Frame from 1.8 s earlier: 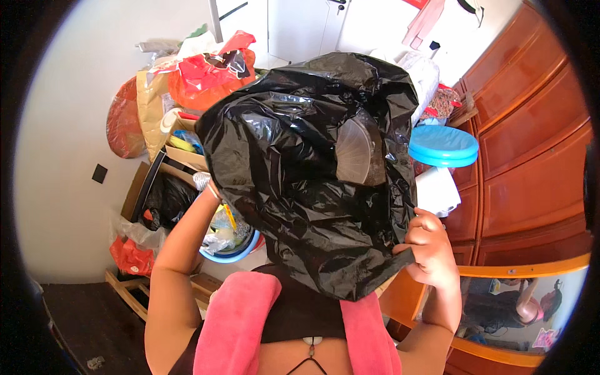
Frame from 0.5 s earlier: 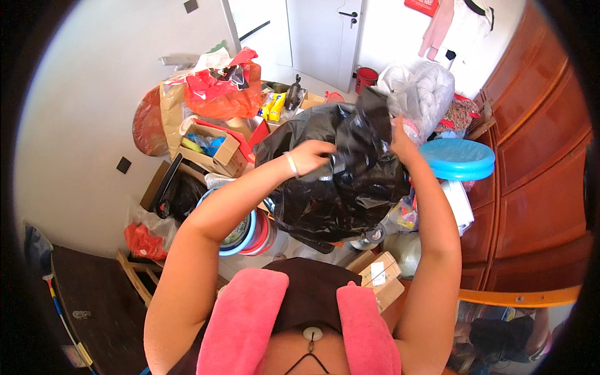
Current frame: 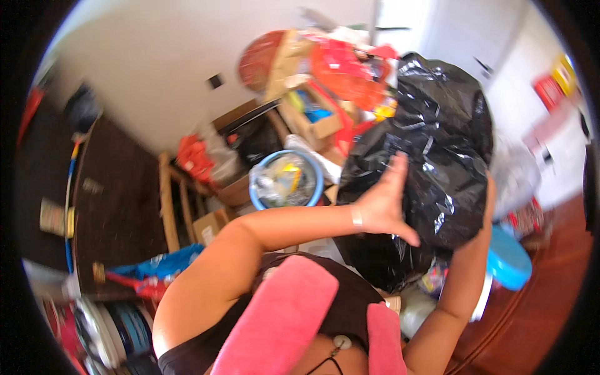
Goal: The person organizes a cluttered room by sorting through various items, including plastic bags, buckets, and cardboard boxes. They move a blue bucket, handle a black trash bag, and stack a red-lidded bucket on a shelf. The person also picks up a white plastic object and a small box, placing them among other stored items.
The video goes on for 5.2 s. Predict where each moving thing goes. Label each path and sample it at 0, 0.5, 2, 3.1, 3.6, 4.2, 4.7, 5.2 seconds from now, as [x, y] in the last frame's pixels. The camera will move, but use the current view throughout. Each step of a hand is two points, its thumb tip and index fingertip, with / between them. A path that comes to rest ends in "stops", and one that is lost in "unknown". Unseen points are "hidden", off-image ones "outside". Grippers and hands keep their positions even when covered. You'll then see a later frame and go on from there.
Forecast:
large black trash bag: [422, 169] [351, 93] [221, 144] [213, 129] [209, 137] [209, 137] [209, 130] [212, 148]
left hand: [410, 239]/[400, 157] [326, 94]/[327, 77] [224, 139]/[216, 130] [210, 133]/[204, 121] [225, 198]/[223, 196] [220, 177]/[221, 174] [203, 140]/[201, 122] [222, 134]/[217, 123]
right hand: [476, 159]/[464, 156] [289, 39]/[286, 42] [267, 206]/[272, 204] [320, 307]/[321, 306] [328, 284]/[329, 283] [314, 250]/[317, 249] [282, 177]/[283, 177] [261, 125]/[263, 128]

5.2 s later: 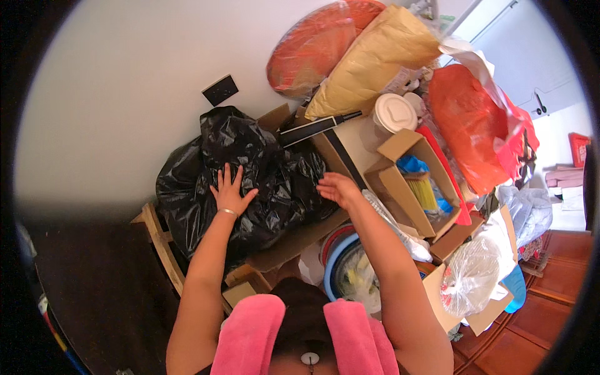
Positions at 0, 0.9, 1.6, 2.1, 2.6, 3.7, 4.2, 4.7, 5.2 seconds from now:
large black trash bag: [220, 180] [215, 199] [230, 208] [242, 208] [251, 202] [212, 190] [235, 193] stops
long black sleeved umbrella: [305, 131] [273, 117] [223, 125] [257, 137] [224, 135] [333, 150] [184, 127] [250, 28] [287, 57]
left hand: [256, 191]/[240, 167] [247, 216]/[227, 193] [279, 243]/[275, 221] [296, 235]/[297, 217] [305, 237]/[305, 220] [257, 193]/[238, 163] [80, 128]/[95, 108] [264, 29]/[251, 21] [298, 79]/[274, 60]
right hand: [326, 177]/[324, 175] [279, 102]/[276, 105] [241, 98]/[242, 108] [267, 109]/[262, 114] [233, 100]/[236, 117] [522, 200]/[498, 207] [418, 153]/[363, 138] [385, 267]/[378, 267] [392, 313]/[386, 312]

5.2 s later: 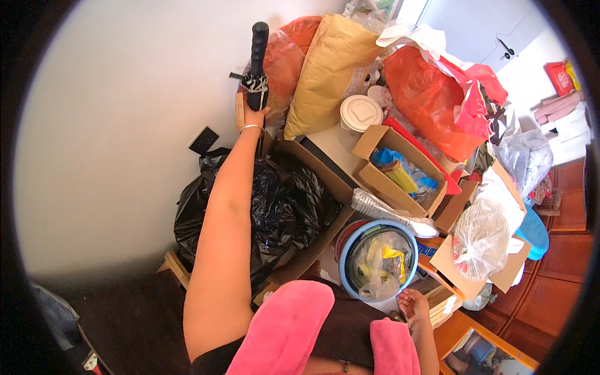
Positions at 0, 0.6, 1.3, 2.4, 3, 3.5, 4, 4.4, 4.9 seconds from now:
long black sleeved umbrella: [257, 94] [282, 98] [336, 134] stops
round item in knotted clear plastic bag: [481, 242] [481, 242] [481, 242] [474, 233] [440, 238] [401, 270] [346, 283] [310, 296] [315, 305]
white fabric bag: [502, 197] [502, 197] [502, 197] [502, 197] [502, 197] [487, 223] [502, 202] [483, 205] [483, 205]
left hand: [273, 109]/[247, 98] [261, 107]/[256, 109] [389, 286]/[392, 282] [426, 321]/[426, 311] [437, 295]/[429, 279] [406, 332]/[396, 316] [363, 356]/[348, 344] [338, 349]/[326, 339] [326, 350]/[318, 344]
right hand: [411, 292]/[406, 292] [408, 306]/[403, 305] [457, 288]/[450, 285] [485, 254]/[481, 254] [491, 294]/[487, 280] [513, 234]/[518, 224] [531, 231]/[537, 220] [480, 232]/[480, 223] [404, 249]/[402, 247]

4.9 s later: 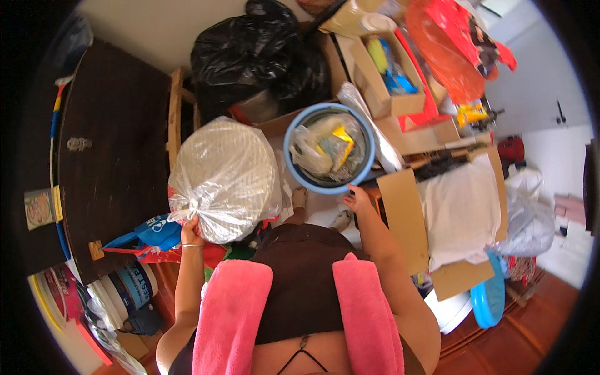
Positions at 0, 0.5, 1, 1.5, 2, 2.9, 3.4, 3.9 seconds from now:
round item in knotted clear plastic bag: [225, 178] [235, 217] [263, 247] [269, 249] [263, 228] [237, 136] [242, 35] [218, 74]
blue bucket stuffed with bags: [329, 148] [331, 148] [331, 149] [343, 144] [331, 147] [308, 60] [319, 76] [319, 76]
left hand: [195, 219]/[196, 210] [212, 242]/[207, 241] [244, 273]/[239, 272] [250, 275]/[246, 274] [240, 263]/[236, 259] [198, 176]/[201, 161] [217, 55]/[224, 57] [289, 175]/[290, 178]
right hand: [346, 185]/[349, 187] [354, 176]/[355, 177] [355, 175]/[355, 174] [371, 170]/[368, 168] [361, 174]/[361, 172] [323, 64]/[325, 68] [342, 174]/[341, 176] [347, 183]/[348, 185]

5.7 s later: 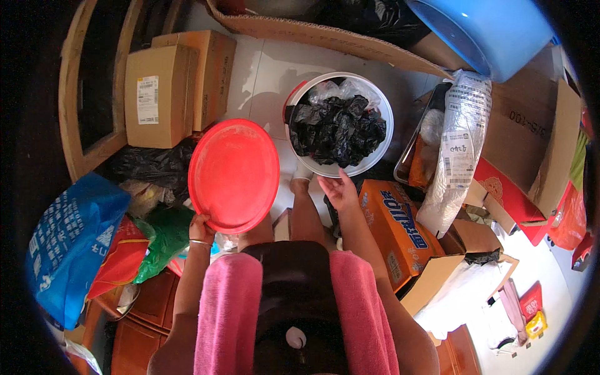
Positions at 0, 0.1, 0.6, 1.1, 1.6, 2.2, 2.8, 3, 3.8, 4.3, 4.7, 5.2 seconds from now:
round red bucket lid: [233, 175] [243, 179] [238, 192] [242, 191] [234, 183] hidden hidden hidden [255, 183] [246, 184] [241, 173] [244, 172]
white and red plastic bucket: [338, 125] [339, 125] [339, 131] [339, 131] [339, 131] [339, 131] [339, 131] [339, 131] [337, 143] [331, 151] [340, 145] [341, 139]
bunch of crumpled black and clear plastic bags: [337, 125] [337, 125] [338, 123] [337, 133] [350, 149] [350, 155] [330, 132] [328, 138] [327, 145] [327, 190] [330, 184] [336, 188]
left hand: [207, 216]/[205, 210] [218, 220]/[216, 214] [216, 231]/[217, 220] [214, 229]/[216, 222] [212, 227]/[215, 215] unknown
right hand: [341, 170]/[335, 170] [338, 166]/[332, 166] [333, 155]/[339, 151] [335, 161]/[329, 150] [352, 177]/[351, 166] [347, 184]/[349, 173] [318, 133]/[314, 105] [322, 137]/[324, 127] [319, 132]/[327, 114] [322, 183]/[322, 178] [320, 178]/[324, 164] [333, 189]/[329, 179]

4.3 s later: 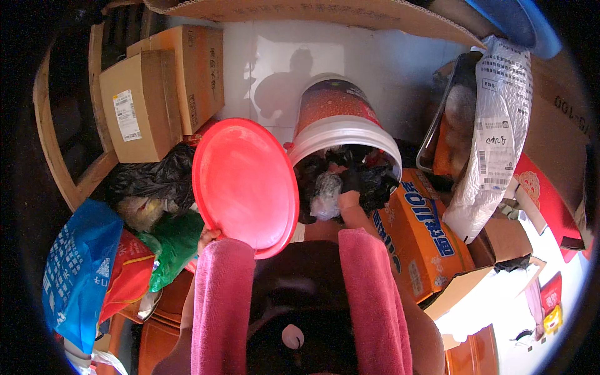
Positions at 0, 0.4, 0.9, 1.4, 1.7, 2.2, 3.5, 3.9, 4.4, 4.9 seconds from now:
round red bucket lid: [246, 187] [235, 177] [236, 175] [239, 179] [255, 184] [303, 153] [357, 141] [352, 136] [298, 149] [253, 257]
white and red plastic bucket: [342, 141] [352, 135] [354, 126] [354, 126] [354, 126] [354, 126] [354, 130] [342, 127] [297, 144] [245, 241]
bunch of crumpled black and clear plastic bags: [342, 183] [345, 178] [351, 184] [350, 178] [350, 153] [373, 119] hidden hidden hidden hidden
left hand: [218, 235]/[221, 217] [217, 229]/[220, 210] [218, 228]/[220, 208] [219, 228]/[219, 206] [223, 228]/[222, 205] [245, 180]/[245, 164] [310, 127]/[303, 98] [303, 135]/[289, 123] [250, 193]/[248, 173] [228, 285]/[223, 259]
right hand: [335, 177]/[336, 170] [331, 173]/[335, 157] [346, 187]/[341, 175] [344, 177]/[344, 161] [340, 148]/[343, 133] [364, 128]/[367, 104] [393, 167]/[403, 164] [359, 180]/[365, 168] [352, 191]/[358, 173] [339, 301]/[335, 277]

